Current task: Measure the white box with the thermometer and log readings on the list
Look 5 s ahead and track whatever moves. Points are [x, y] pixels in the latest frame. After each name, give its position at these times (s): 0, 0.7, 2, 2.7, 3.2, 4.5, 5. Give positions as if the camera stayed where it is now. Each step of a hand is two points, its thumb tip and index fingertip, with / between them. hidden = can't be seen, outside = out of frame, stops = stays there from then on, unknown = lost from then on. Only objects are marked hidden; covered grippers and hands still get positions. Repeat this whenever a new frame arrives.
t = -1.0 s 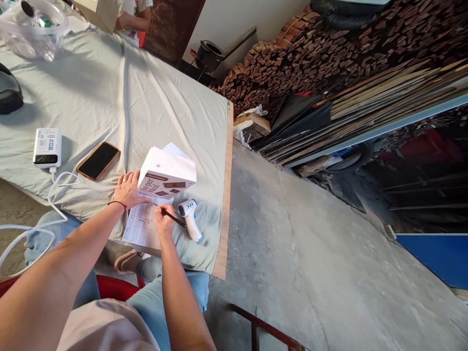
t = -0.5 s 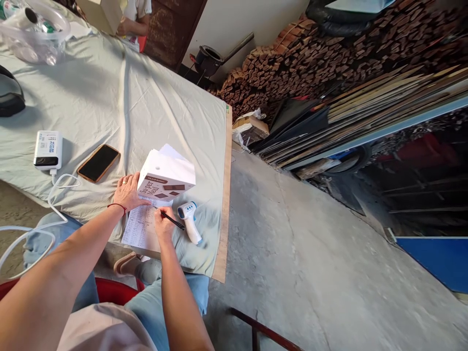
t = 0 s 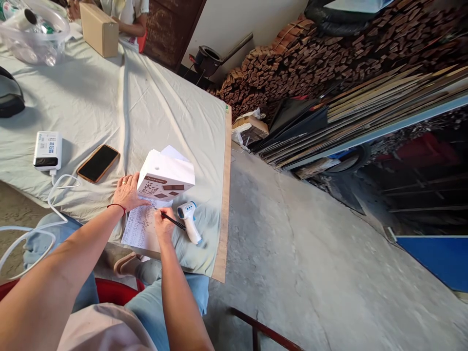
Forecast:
white Super Meal box: [166, 177] [166, 177] [160, 169] [159, 170] [164, 176] stops
white and blue infrared thermometer: [189, 220] [189, 220] [174, 179] [174, 181] [189, 209] [191, 215] [191, 215]
black pen: [172, 219] [172, 220] [150, 215] [150, 215] [150, 215] [171, 222] [171, 221]
left hand: [150, 202]/[139, 173] [149, 200]/[140, 172] [139, 183]/[137, 174] [142, 185]/[137, 174] [147, 194]/[138, 174] [149, 201]/[139, 172] [150, 200]/[138, 172]
right hand: [160, 211]/[159, 214] [160, 211]/[159, 213] [171, 182]/[164, 186] [172, 183]/[166, 189] [184, 215]/[187, 211] [157, 212]/[156, 213] [158, 212]/[157, 213]

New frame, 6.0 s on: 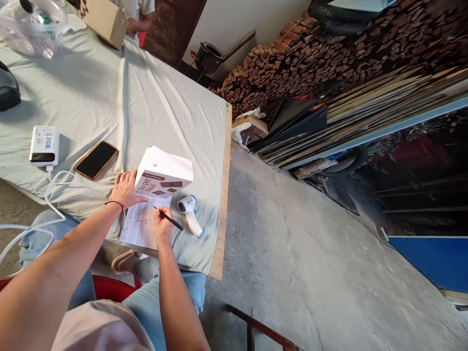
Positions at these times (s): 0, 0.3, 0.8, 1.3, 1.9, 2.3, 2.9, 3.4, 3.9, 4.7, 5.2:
white Super Meal box: [164, 174] [164, 174] [163, 169] [160, 167] [159, 165] [158, 164] [164, 174] stops
white and blue infrared thermometer: [189, 213] [189, 213] [189, 213] [189, 201] [172, 179] [170, 177] [188, 207] [190, 210] stops
black pen: [170, 218] [171, 219] [154, 215] [152, 215] [152, 215] [152, 215] [152, 215] [151, 213] [171, 220] stops
left hand: [149, 197]/[137, 169] [148, 197]/[138, 169] [141, 186]/[136, 169] [138, 180]/[136, 170] [137, 179]/[135, 170] [138, 180]/[134, 169] [147, 193]/[137, 171] [148, 199]/[138, 169] stops
right hand: [157, 210]/[156, 211] [159, 210]/[158, 212] [170, 218]/[168, 206] [184, 203]/[182, 205] [168, 183]/[165, 188] [163, 181]/[162, 183] [187, 210]/[194, 208] [163, 216]/[159, 216] [158, 211]/[157, 212] stops

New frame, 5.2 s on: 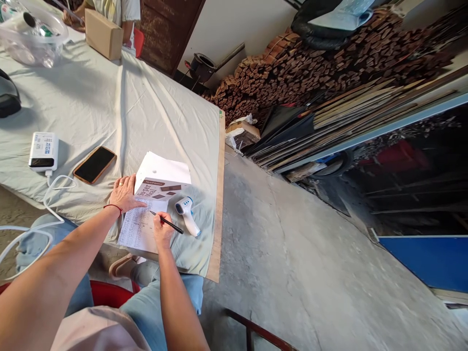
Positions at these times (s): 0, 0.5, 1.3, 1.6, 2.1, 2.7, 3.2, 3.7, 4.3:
white Super Meal box: [162, 177] [162, 177] [162, 177] [162, 175] [155, 170] [154, 169] [156, 169] [160, 176] [162, 176]
white and blue infrared thermometer: [186, 214] [186, 214] [186, 214] [186, 214] [184, 203] [168, 172] [169, 173] [182, 209] [186, 215]
black pen: [169, 223] [170, 223] [171, 224] [163, 226] [153, 217] [153, 217] [153, 217] [153, 217] [163, 216]
right hand: [157, 215]/[156, 218] [158, 216]/[156, 218] [161, 216]/[158, 218] [166, 220]/[166, 210] [180, 206]/[181, 206] [167, 178]/[161, 183] [168, 177]/[160, 185] [182, 215]/[188, 212] [166, 218]/[163, 218]

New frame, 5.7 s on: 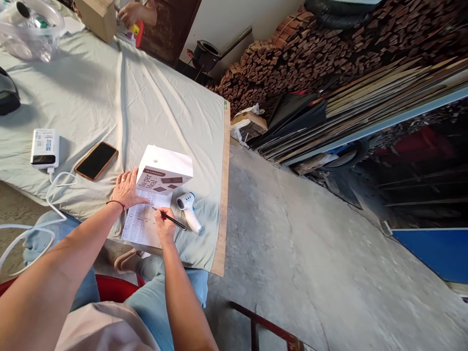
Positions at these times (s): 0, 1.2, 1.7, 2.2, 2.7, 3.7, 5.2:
white and blue infrared thermometer: [189, 210] [189, 210] [189, 210] [189, 210] [183, 200] [171, 175] [188, 210]
black pen: [171, 218] [172, 220] [173, 220] [166, 225] [151, 219] [151, 219] [174, 223]
left hand: [149, 200]/[137, 168] [150, 200]/[138, 167] [146, 195]/[138, 167] [142, 182]/[136, 168] [135, 179]/[134, 168] [140, 182]/[134, 170] [149, 199]/[137, 167]
right hand: [157, 211]/[157, 213] [158, 211]/[158, 214] [161, 211]/[160, 214] [168, 215]/[166, 207] [180, 205]/[184, 203] [165, 178]/[162, 181] [158, 213]/[157, 215]

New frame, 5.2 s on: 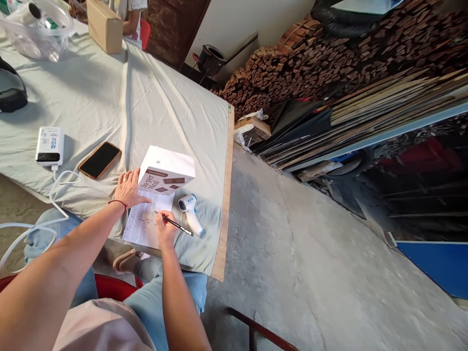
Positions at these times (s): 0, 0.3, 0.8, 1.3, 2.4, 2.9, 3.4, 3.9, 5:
white Super Meal box: [167, 171] [167, 171] [167, 171] [167, 171] [167, 171] [167, 171] [166, 171] [163, 165] [157, 156]
white and blue infrared thermometer: [190, 212] [190, 212] [190, 212] [190, 212] [190, 212] [190, 212] [190, 212] [190, 208] [176, 168]
black pen: [175, 224] [172, 222] [171, 222] [171, 222] [171, 223] [173, 224] [172, 223] [158, 213] [158, 213]
left hand: [151, 199]/[139, 167] [151, 198]/[139, 168] [151, 198]/[139, 168] [151, 198]/[138, 168] [149, 199]/[139, 168] [150, 198]/[139, 168] [145, 189]/[139, 168] [139, 177]/[138, 168] [140, 170]/[138, 166]
right hand: [159, 213]/[158, 215] [157, 213]/[156, 213] [156, 212]/[155, 213] [157, 212]/[155, 214] [157, 212]/[156, 214] [158, 213]/[156, 216] [158, 212]/[156, 215] [174, 216]/[176, 204] [165, 175]/[163, 175]

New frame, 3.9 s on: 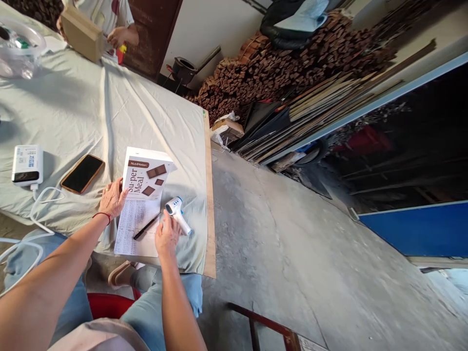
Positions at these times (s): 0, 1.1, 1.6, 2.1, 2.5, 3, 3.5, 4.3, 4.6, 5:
white Super Meal box: [148, 175] [141, 166] [146, 175] [153, 180] stops
white and blue infrared thermometer: [178, 214] [158, 177] [164, 197] [175, 219] stops
black pen: [147, 225] [147, 225] [147, 225] [143, 224] [163, 218] [163, 231] stops
left hand: [126, 188]/[124, 179] [126, 181]/[124, 177] [129, 190]/[122, 179] [137, 203]/[126, 181] [140, 212]/[128, 181] stops
right hand: [164, 222]/[165, 211] [149, 185]/[149, 184] [159, 207]/[163, 199] [158, 218]/[156, 212] [155, 224]/[154, 224] [150, 224]/[149, 226] stops

